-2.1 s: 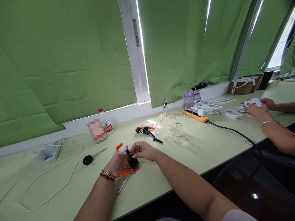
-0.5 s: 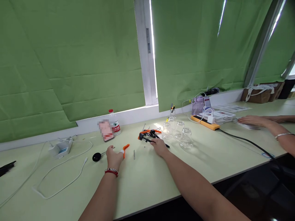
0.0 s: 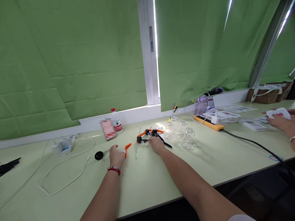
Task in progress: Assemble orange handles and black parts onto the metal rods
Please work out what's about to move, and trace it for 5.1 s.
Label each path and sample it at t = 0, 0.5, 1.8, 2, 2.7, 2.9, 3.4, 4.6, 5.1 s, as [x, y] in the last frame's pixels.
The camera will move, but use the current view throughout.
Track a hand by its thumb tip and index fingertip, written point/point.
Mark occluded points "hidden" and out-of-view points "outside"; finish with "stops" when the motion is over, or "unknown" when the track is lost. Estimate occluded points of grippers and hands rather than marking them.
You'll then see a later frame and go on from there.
round black head with metal rod: [99, 155] [99, 155] [108, 152] [110, 152] [129, 149] [130, 150] [129, 151] [130, 152] [132, 152]
orange lever handle: [127, 148] [127, 148] [127, 152] [135, 149] [147, 135] [144, 139] [143, 139] [144, 144] [143, 147]
left hand: [124, 150]/[119, 146] [108, 148]/[106, 146] [113, 151]/[108, 150] [115, 152]/[110, 151] [133, 151]/[131, 147] [135, 151]/[132, 147] [134, 152]/[132, 148] [137, 152]/[132, 149] [140, 158]/[137, 148]
right hand: [149, 140]/[150, 143] [147, 140]/[149, 143] [135, 159]/[133, 161] [141, 151]/[139, 152] [154, 136]/[156, 140] [151, 139]/[154, 142] [148, 145]/[150, 144] [148, 151]/[147, 148] [147, 153]/[146, 149]

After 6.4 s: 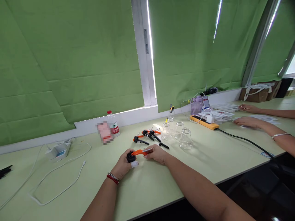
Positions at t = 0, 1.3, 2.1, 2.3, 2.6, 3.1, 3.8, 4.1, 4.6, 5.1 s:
round black head with metal rod: [131, 157] [132, 158] [121, 152] [122, 153] [123, 153] [125, 154] [138, 157] stops
orange lever handle: [138, 152] [137, 155] [126, 147] [127, 147] [128, 148] [130, 149] [143, 153] [141, 153] [140, 154] [138, 155]
small metal spring: [134, 157] [134, 157] [134, 157] [134, 157] [133, 158] [136, 153] [142, 146] [140, 148] [138, 150] hidden
left hand: [139, 163]/[136, 153] [139, 162]/[138, 152] [120, 147]/[121, 146] [121, 147]/[122, 146] [122, 147]/[124, 146] [124, 147]/[126, 146] [136, 148]/[141, 151] [138, 147]/[144, 152] [138, 148]/[144, 155] [138, 148]/[143, 155]
right hand: [144, 158]/[142, 153] [142, 162]/[140, 157] [142, 164]/[134, 158] [141, 167]/[133, 162] [138, 168]/[131, 165] [135, 177]/[135, 179] [141, 144]/[140, 142] [140, 145]/[140, 144] [139, 147]/[137, 146] [138, 151]/[136, 152]

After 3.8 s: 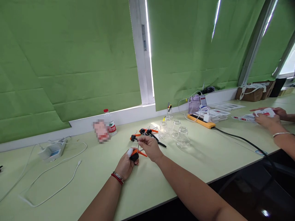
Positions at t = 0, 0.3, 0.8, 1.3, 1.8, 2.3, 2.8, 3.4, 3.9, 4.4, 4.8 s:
round black head with metal rod: [134, 157] [137, 157] [138, 157] [136, 157] [133, 159] [131, 159] [129, 156] [127, 156] [125, 154] [127, 155] [125, 154]
orange lever handle: [140, 152] [138, 152] [137, 154] [135, 154] [134, 153] [134, 152] [134, 150] [132, 148] [125, 146] [128, 147] [129, 146]
small metal spring: [138, 145] [136, 147] [135, 149] hidden hidden hidden [135, 162] [134, 160] [132, 153] [133, 155] [134, 155]
black plastic handle: [162, 144] [162, 144] [162, 144] [162, 144] [162, 144] [162, 144] [162, 144] [156, 145] [152, 146] [141, 155] [140, 155]
left hand: [133, 147]/[138, 150] [134, 147]/[140, 151] [135, 148]/[141, 154] [135, 148]/[140, 154] [132, 148]/[137, 149] [132, 152]/[136, 152] [135, 155]/[133, 155] [133, 152]/[131, 153] [127, 148]/[127, 150] [129, 148]/[129, 150] [133, 153]/[129, 150]
right hand: [138, 143]/[137, 141] [137, 145]/[136, 143] [135, 146]/[134, 145] [135, 151]/[132, 152] [132, 162]/[130, 159] [131, 164]/[128, 160] [138, 150]/[137, 140] [156, 145]/[154, 140] [154, 148]/[153, 147] [142, 157]/[140, 156] [141, 158]/[140, 156]

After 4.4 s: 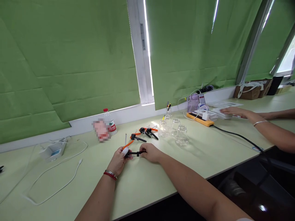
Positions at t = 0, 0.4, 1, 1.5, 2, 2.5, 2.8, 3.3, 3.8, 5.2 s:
round black head with metal rod: [127, 153] [125, 152] [126, 152] [126, 152] [127, 148] [128, 145] [130, 143] [132, 144] stops
black plastic handle: [141, 153] [140, 153] [140, 154] [138, 154] [137, 153] [138, 157] [138, 157] [139, 159] stops
left hand: [129, 147]/[129, 149] [133, 151]/[129, 149] [134, 156]/[130, 149] [135, 155]/[130, 149] [130, 154]/[126, 143] [136, 156]/[129, 139] [140, 160]/[130, 138] [137, 160]/[133, 138] [139, 162]/[138, 140] [140, 166]/[140, 142]
right hand: [141, 155]/[140, 154] [141, 156]/[140, 154] [140, 157]/[139, 156] [139, 157]/[137, 155] [138, 156]/[134, 153] [133, 157]/[134, 156] [135, 156]/[135, 153] [135, 156]/[137, 151] [135, 152]/[137, 151] [137, 151]/[138, 152]

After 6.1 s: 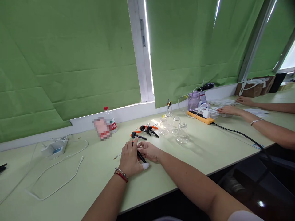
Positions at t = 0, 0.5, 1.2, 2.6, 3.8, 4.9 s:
round black head with metal rod: [132, 144] [132, 145] [135, 148] [133, 150] [135, 158] [137, 159]
orange lever handle: hidden hidden hidden [129, 154] [128, 165] [129, 165]
left hand: [146, 163]/[139, 138] [146, 162]/[139, 139] [145, 160]/[137, 138] [139, 158]/[134, 139] [136, 151]/[138, 146] [139, 151]/[142, 148]
right hand: [137, 149]/[138, 148] [136, 150]/[139, 147] [136, 151]/[139, 146] [145, 149]/[144, 150] [139, 151]/[139, 149] [139, 159]/[139, 154]

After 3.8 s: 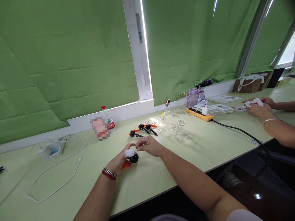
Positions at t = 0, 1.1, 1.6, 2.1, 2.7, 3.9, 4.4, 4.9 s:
right hand: [137, 151]/[137, 148] [137, 158]/[137, 154] [137, 160]/[138, 153] [137, 159]/[139, 153] [136, 159]/[139, 152] [136, 159]/[136, 152] [136, 158]/[136, 152] [136, 156]/[136, 153]

